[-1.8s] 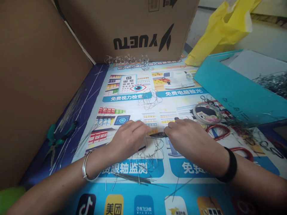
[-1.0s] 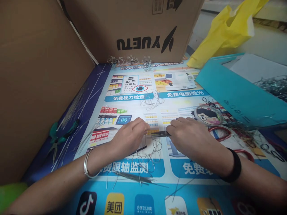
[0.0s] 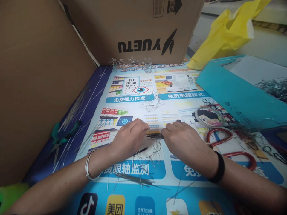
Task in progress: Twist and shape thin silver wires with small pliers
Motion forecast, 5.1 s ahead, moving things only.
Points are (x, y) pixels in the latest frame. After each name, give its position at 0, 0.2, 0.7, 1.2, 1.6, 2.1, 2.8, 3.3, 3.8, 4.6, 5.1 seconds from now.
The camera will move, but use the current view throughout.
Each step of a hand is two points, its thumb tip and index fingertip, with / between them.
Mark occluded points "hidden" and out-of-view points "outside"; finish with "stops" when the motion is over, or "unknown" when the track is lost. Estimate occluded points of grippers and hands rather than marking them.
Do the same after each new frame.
small dark needle-nose pliers: (159, 136) (159, 136) (159, 134) (159, 133) (159, 133) (160, 131) (161, 132) (159, 132) (154, 125) (153, 124) (153, 123)
looped silver wire craft piece: (150, 152) (150, 152) (149, 149) (149, 148) (148, 148) (149, 145) (149, 146) (147, 146) (140, 141) stops
left hand: (145, 129)/(148, 133) (144, 129)/(148, 132) (143, 127)/(147, 130) (143, 127)/(147, 130) (143, 126)/(146, 129) (144, 127)/(146, 124) (145, 128)/(146, 129) (144, 128)/(145, 131) (139, 119)/(138, 122) stops
right hand: (168, 135)/(166, 137) (168, 135)/(166, 137) (167, 134)/(166, 136) (168, 133)/(168, 136) (166, 132)/(167, 136) (164, 131)/(166, 134) (168, 131)/(168, 134) (169, 131)/(168, 135) (162, 123)/(162, 127) (160, 123)/(160, 126) (157, 123)/(160, 126)

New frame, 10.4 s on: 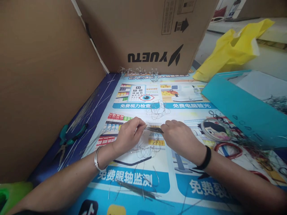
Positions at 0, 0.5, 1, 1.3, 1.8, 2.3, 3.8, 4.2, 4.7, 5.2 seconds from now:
left hand: (143, 125)/(144, 127) (145, 126)/(144, 128) (144, 127)/(145, 130) (145, 127)/(145, 128) (145, 127)/(147, 128) (145, 129)/(147, 130) (145, 127)/(145, 132) (146, 127)/(144, 133) stops
right hand: (167, 131)/(165, 134) (166, 130)/(165, 134) (166, 130)/(165, 134) (164, 131)/(164, 134) (161, 130)/(164, 133) (161, 131)/(164, 134) (164, 132)/(164, 135) stops

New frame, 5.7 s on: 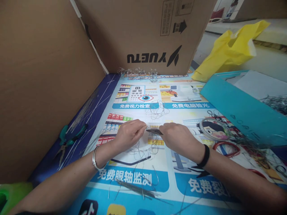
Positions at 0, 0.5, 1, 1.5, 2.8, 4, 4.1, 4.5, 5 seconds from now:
small dark needle-nose pliers: (157, 132) (157, 132) (157, 134) (156, 139) (156, 138) (156, 135) stops
looped silver wire craft piece: (144, 146) (144, 147) (143, 147) (140, 152) (139, 151) (138, 150) stops
left hand: (145, 127)/(145, 131) (146, 127)/(146, 130) (146, 127)/(145, 134) (147, 134)/(145, 143) (146, 133)/(145, 140) (145, 135)/(146, 139) (145, 136)/(146, 140) (144, 137)/(144, 141) (146, 135)/(147, 139)

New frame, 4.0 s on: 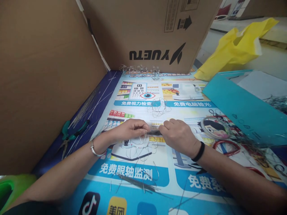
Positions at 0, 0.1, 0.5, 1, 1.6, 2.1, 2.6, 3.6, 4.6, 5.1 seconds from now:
small dark needle-nose pliers: (157, 133) (157, 132) (156, 134) (157, 132) (157, 132) (158, 130) (158, 130) (161, 127) (162, 128) (161, 130)
looped silver wire craft piece: (140, 146) (140, 146) (139, 145) (139, 145) (139, 144) (139, 142) (139, 141) (144, 137) stops
left hand: (147, 132)/(148, 135) (147, 133)/(148, 137) (146, 133)/(145, 137) (148, 131)/(149, 136) (148, 128)/(147, 134) (147, 123)/(145, 131) (146, 122)/(145, 129) (145, 120)/(147, 124) (143, 119)/(143, 124) (144, 118)/(144, 124)

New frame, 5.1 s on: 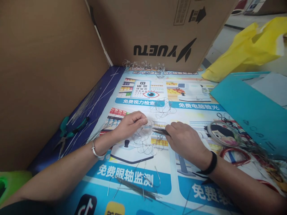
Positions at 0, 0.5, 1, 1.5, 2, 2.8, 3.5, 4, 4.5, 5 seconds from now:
small dark needle-nose pliers: (164, 132) (165, 132) (160, 124) (159, 123) (166, 118) (168, 119) (170, 115) (170, 115) stops
looped silver wire craft piece: (146, 138) (144, 137) (145, 140) (146, 140) (148, 136) (148, 134) (150, 131) (150, 132) stops
left hand: (147, 119)/(147, 125) (147, 118)/(147, 124) (148, 120)/(148, 126) (150, 122)/(151, 126) (145, 117)/(149, 122) (137, 123)/(137, 123) (140, 147)/(146, 120) (141, 147)/(144, 111) (142, 147)/(148, 119) (144, 145)/(144, 111)
right hand: (168, 132)/(169, 134) (168, 133)/(166, 133) (157, 127)/(155, 123) (153, 126)/(156, 129) (158, 122)/(160, 124) (159, 122)/(162, 126) stops

